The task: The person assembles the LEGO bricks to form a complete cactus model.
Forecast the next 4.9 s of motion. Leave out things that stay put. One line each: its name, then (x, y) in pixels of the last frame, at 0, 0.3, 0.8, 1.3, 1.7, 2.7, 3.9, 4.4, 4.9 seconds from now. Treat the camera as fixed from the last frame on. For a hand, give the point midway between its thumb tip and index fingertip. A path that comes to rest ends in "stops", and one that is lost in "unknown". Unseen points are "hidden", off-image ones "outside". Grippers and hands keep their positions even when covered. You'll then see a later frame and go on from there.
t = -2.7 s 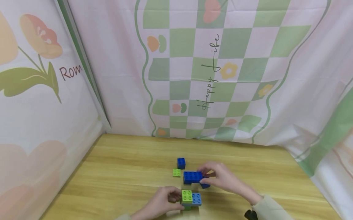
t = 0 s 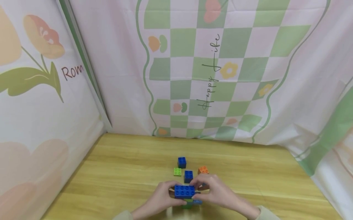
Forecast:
left hand: (194, 195) (194, 195) (194, 194) (194, 195) (194, 195) (192, 195) (183, 182) (187, 173) (186, 165)

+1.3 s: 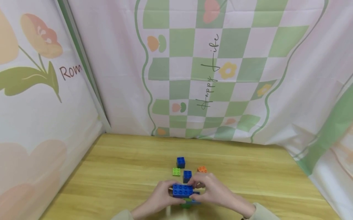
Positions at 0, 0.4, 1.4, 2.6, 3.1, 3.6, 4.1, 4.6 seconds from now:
left hand: (193, 195) (193, 195) (191, 195) (182, 182) (186, 173) (185, 165) (186, 160) (187, 161)

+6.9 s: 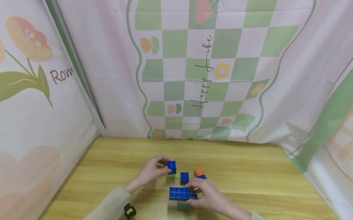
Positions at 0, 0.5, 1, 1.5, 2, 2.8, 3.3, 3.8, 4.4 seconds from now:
small dark blue 2x2 brick: (172, 167) (171, 169) (170, 173) (168, 177) (168, 181) (169, 186) stops
left hand: (178, 166) (178, 168) (177, 171) (175, 176) (175, 180) (176, 185) stops

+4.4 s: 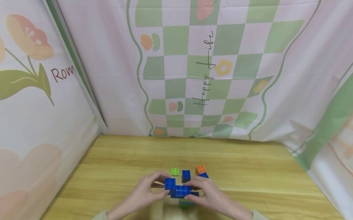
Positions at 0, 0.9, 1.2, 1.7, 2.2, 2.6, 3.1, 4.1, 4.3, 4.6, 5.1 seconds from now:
left hand: (179, 185) (179, 186) (180, 186) (180, 186) (181, 187) (181, 187) (180, 188) (182, 189) (185, 191) (185, 193) (188, 195)

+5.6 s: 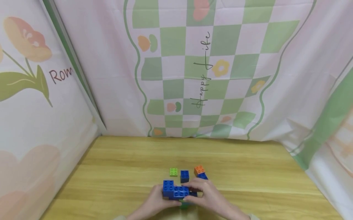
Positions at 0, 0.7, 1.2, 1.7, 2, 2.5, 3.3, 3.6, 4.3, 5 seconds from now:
right hand: (190, 192) (192, 186) (194, 174) (189, 165) (187, 163) (184, 163) (180, 169) stops

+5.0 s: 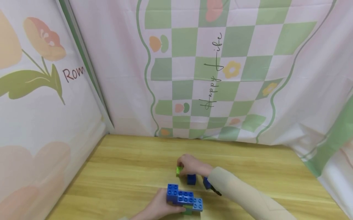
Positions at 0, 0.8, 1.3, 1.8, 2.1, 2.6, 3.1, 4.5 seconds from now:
small flat lime green brick: (179, 170) (184, 167) (188, 170) (192, 175) (194, 178) (197, 183) (200, 188) (203, 201)
right hand: (186, 172) (191, 169) (194, 172) (198, 175) (200, 179) (203, 184) (205, 189) (207, 202)

